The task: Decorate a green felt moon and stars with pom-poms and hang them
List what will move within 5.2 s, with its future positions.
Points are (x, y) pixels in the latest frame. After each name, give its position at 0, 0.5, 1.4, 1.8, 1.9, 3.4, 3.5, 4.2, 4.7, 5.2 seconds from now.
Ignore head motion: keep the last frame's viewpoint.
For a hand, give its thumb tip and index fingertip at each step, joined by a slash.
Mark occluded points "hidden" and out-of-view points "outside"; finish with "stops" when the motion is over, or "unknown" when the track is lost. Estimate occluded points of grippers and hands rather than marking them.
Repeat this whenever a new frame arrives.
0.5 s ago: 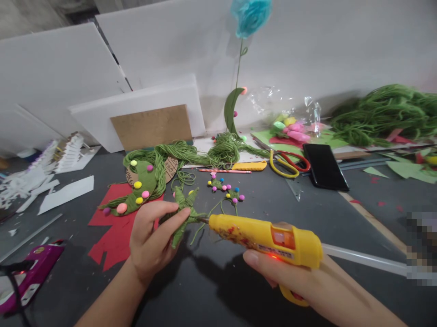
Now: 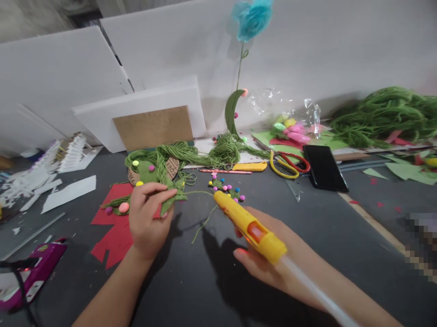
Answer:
yellow hot glue gun: (250, 229) (200, 231) (224, 240) stops
green star with pom-poms: (171, 193) (142, 194) (193, 225) (199, 228) (199, 228) (203, 229) (203, 229) (209, 243) (207, 255) (210, 249)
left hand: (171, 198)/(176, 193) (149, 189)/(147, 188) (188, 227)/(195, 222) (191, 232)/(198, 235) (191, 231)/(198, 236) (200, 232)/(203, 238) (201, 233)/(205, 238) (209, 242)/(214, 244) (213, 257)/(216, 257) (207, 244)/(214, 248)
right hand: (239, 251)/(239, 245) (205, 243)/(203, 232) (215, 241)/(217, 224) (227, 249)/(220, 252) (227, 252)/(220, 255) (219, 246)/(228, 253) (220, 244)/(228, 254) (235, 227)/(227, 234) (235, 255)/(218, 264) (245, 252)/(225, 259)

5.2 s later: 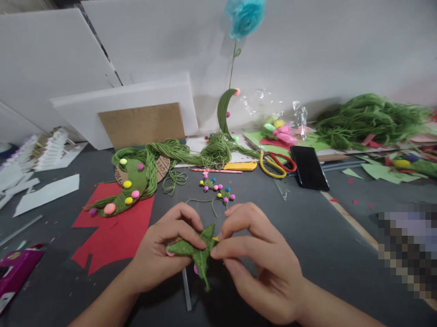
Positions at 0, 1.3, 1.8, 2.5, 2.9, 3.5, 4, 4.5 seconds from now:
green star with pom-poms: (199, 252) (198, 234) (201, 237) (203, 238) (202, 238) (201, 236) (202, 237) (203, 240)
left hand: (197, 245)/(203, 250) (190, 240)/(202, 237) (191, 244)/(205, 240) (191, 243)/(206, 241) (192, 243)/(207, 241) (192, 242)/(207, 240) (193, 241)/(206, 239) (197, 241)/(209, 242)
right hand: (233, 254)/(213, 262) (212, 245)/(242, 257) (212, 248)/(240, 258) (216, 252)/(243, 260) (217, 253)/(243, 259) (218, 254)/(242, 259) (217, 247)/(243, 257) (218, 235)/(236, 245)

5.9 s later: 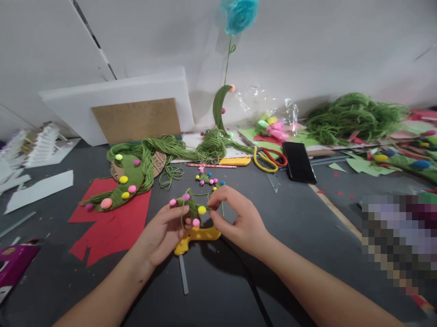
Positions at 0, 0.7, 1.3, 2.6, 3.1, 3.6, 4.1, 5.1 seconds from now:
yellow hot glue gun: (190, 237) (190, 237) (190, 237) (182, 234) (219, 203) (224, 210) (222, 224) (215, 220)
green star with pom-poms: (192, 209) (192, 203) (202, 209) (170, 190) (171, 191) (196, 213) (178, 195) (178, 193)
left hand: (191, 209)/(186, 202) (185, 205)/(189, 202) (202, 220)/(199, 210) (172, 193)/(168, 195) (169, 191)/(167, 194) (192, 213)/(188, 218) (173, 195)/(174, 199) (174, 196)/(175, 198)
right hand: (215, 209)/(211, 210) (212, 202)/(215, 199) (216, 205)/(221, 204) (202, 242)/(192, 232) (212, 210)/(214, 209) (207, 216)/(213, 213) (201, 225)/(208, 228) (200, 225)/(205, 227)

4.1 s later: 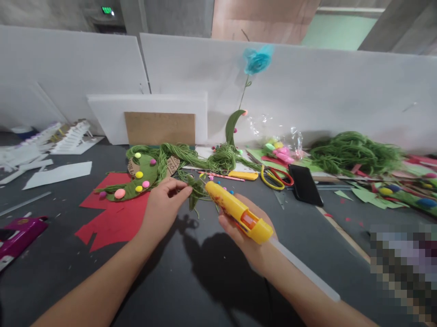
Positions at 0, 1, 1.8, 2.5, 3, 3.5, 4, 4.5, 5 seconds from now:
yellow hot glue gun: (239, 213) (230, 213) hidden hidden (223, 218) (196, 249) (197, 257) stops
green star with pom-poms: (195, 189) (195, 187) (196, 188) (196, 188) (195, 189) (180, 179) (207, 199) (214, 207) (217, 209)
left hand: (191, 188)/(190, 193) (192, 188)/(191, 192) (192, 189)/(192, 191) (191, 189)/(191, 191) (191, 189)/(190, 189) (178, 181)/(175, 182) (202, 198)/(198, 199) (211, 211)/(209, 211) (214, 214)/(212, 211)

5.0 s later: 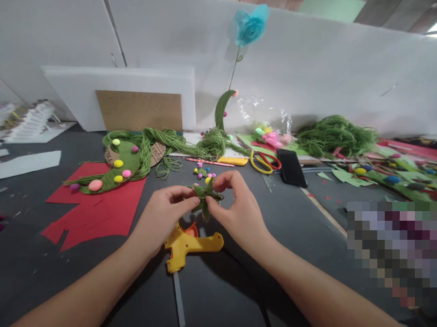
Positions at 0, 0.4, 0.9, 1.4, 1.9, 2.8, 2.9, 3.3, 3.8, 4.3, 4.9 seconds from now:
left hand: (201, 200)/(200, 197) (202, 203)/(203, 200) (197, 199)/(198, 204) (198, 203)/(196, 207) (197, 202)/(195, 208) (199, 199)/(198, 202) (198, 199)/(200, 200) (197, 200)/(198, 203) stops

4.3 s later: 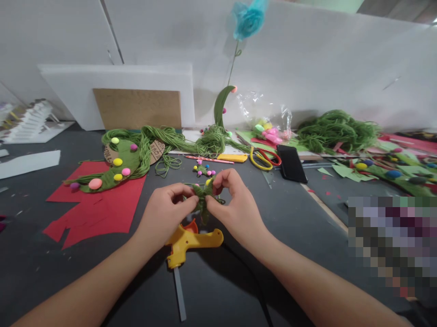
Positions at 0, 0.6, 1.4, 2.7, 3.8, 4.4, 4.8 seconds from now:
green star with pom-poms: (203, 193) (202, 193) (203, 194) (196, 188) (198, 175) (193, 176) (191, 180)
left hand: (197, 198)/(197, 202) (198, 198)/(196, 202) (197, 197)/(196, 200) (190, 185)/(186, 190) (184, 189)/(194, 181) (175, 161)/(189, 171) (180, 169)/(190, 170)
right hand: (213, 197)/(218, 188) (213, 197)/(219, 189) (213, 196)/(220, 189) (232, 170)/(240, 192) (211, 176)/(208, 185) (211, 175)/(207, 184) (209, 178)/(203, 188)

